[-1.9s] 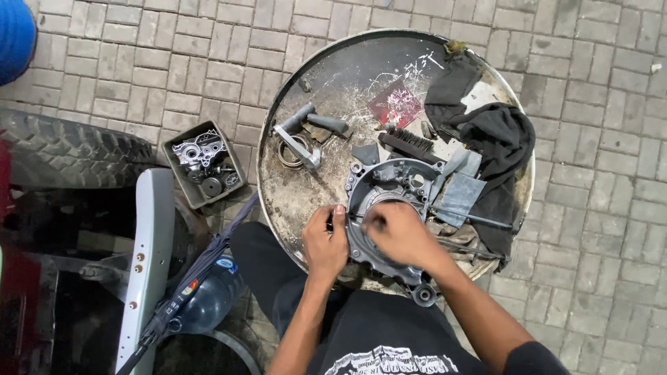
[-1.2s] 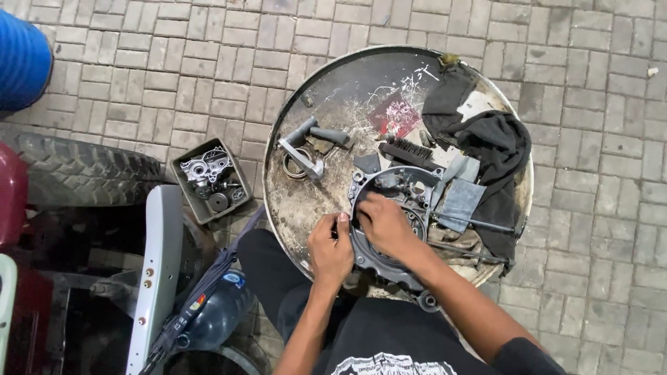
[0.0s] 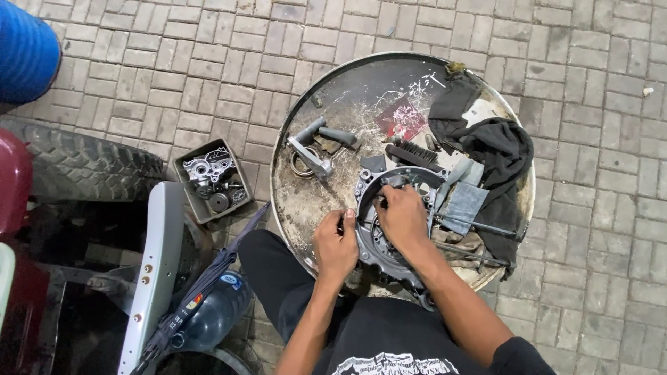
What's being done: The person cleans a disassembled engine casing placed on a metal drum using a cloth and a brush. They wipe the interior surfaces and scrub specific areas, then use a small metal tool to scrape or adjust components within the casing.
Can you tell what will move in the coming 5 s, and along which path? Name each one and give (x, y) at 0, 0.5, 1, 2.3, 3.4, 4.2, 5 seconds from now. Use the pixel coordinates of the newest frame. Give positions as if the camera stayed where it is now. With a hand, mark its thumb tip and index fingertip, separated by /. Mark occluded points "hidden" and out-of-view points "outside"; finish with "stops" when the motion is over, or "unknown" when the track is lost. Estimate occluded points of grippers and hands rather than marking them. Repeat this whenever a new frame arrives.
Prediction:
small folded piece of grey sandpaper: (381, 198) (374, 205) (373, 207) (364, 188) (361, 201) (386, 175) (428, 170)
right hand: (379, 207)/(382, 204) (380, 213)/(373, 208) (374, 216)/(373, 215) (363, 192)/(356, 191) (374, 206)/(361, 202) (382, 176)/(378, 173) (417, 173)/(418, 171)

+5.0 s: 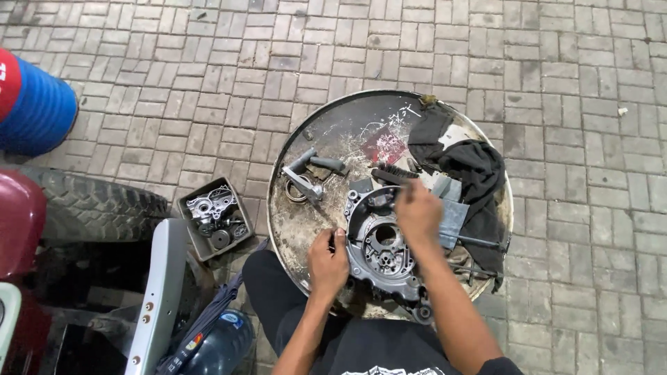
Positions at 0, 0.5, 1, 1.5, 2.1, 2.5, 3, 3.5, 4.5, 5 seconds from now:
small folded piece of grey sandpaper: (407, 187) (404, 224) (396, 279) (392, 276) (395, 283) (398, 283) (378, 272) (447, 269) (400, 272) (451, 255)
right hand: (398, 191)/(399, 190) (403, 233)/(398, 226) (399, 286)/(398, 286) (386, 284)/(391, 283) (387, 293)/(387, 281) (389, 291)/(389, 277) (373, 286)/(374, 270) (440, 274)/(436, 267) (398, 281)/(393, 277) (451, 270)/(452, 269)

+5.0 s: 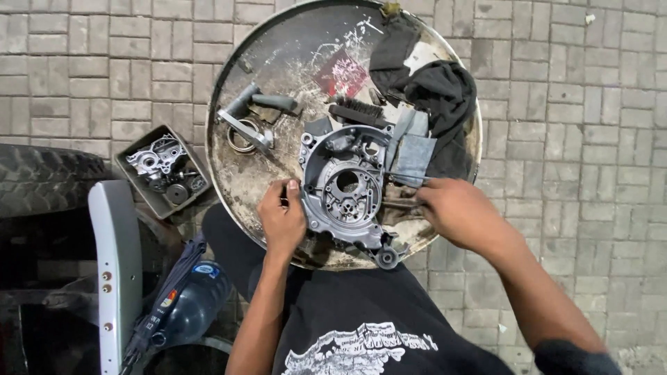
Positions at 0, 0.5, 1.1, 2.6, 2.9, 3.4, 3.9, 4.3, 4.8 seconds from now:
small folded piece of grey sandpaper: (421, 198) (393, 240) (390, 239) (449, 201) (429, 195) (448, 206) (428, 200) (452, 206) (450, 208)
right hand: (421, 214)/(422, 212) (394, 247)/(398, 243) (389, 247)/(397, 242) (443, 200)/(441, 196) (426, 202)/(423, 193) (447, 208)/(444, 200) (432, 211)/(429, 201) (448, 203)/(452, 198) (442, 211)/(450, 198)

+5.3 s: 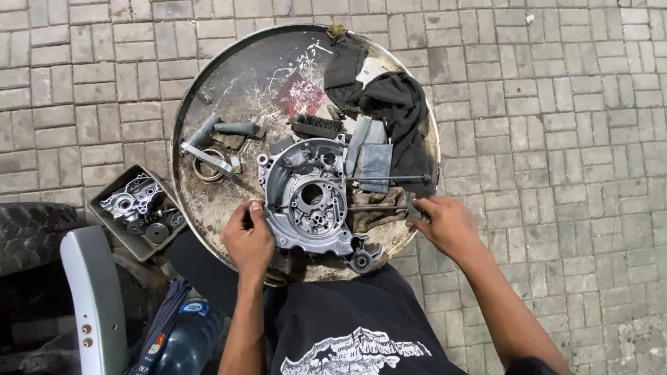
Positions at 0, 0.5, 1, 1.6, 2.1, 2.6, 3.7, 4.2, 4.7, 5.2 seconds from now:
grey metal engine casing with long studs: (308, 197) (307, 197) (310, 201) (307, 200) (306, 196) (303, 193) (316, 203) (301, 223) (303, 195) (305, 187)
small folded piece of grey sandpaper: (413, 207) (407, 206) (404, 206) (359, 207) (401, 210) (351, 201) (448, 192) (388, 172) (364, 198) (359, 181)
left hand: (249, 203)/(260, 202) (250, 202)/(258, 202) (252, 201)/(258, 204) (249, 199)/(256, 200) (250, 201)/(256, 199) (245, 201)/(254, 200) (256, 218)/(268, 213) (238, 246)/(239, 235) (359, 220)/(365, 209) (326, 205)/(342, 185)
right hand: (414, 223)/(416, 206) (405, 213)/(408, 207) (399, 217)/(403, 215) (359, 213)/(365, 212) (398, 217)/(401, 217) (348, 212)/(357, 211) (453, 206)/(442, 193) (409, 198)/(382, 190) (373, 213)/(359, 188) (362, 180)/(356, 180)

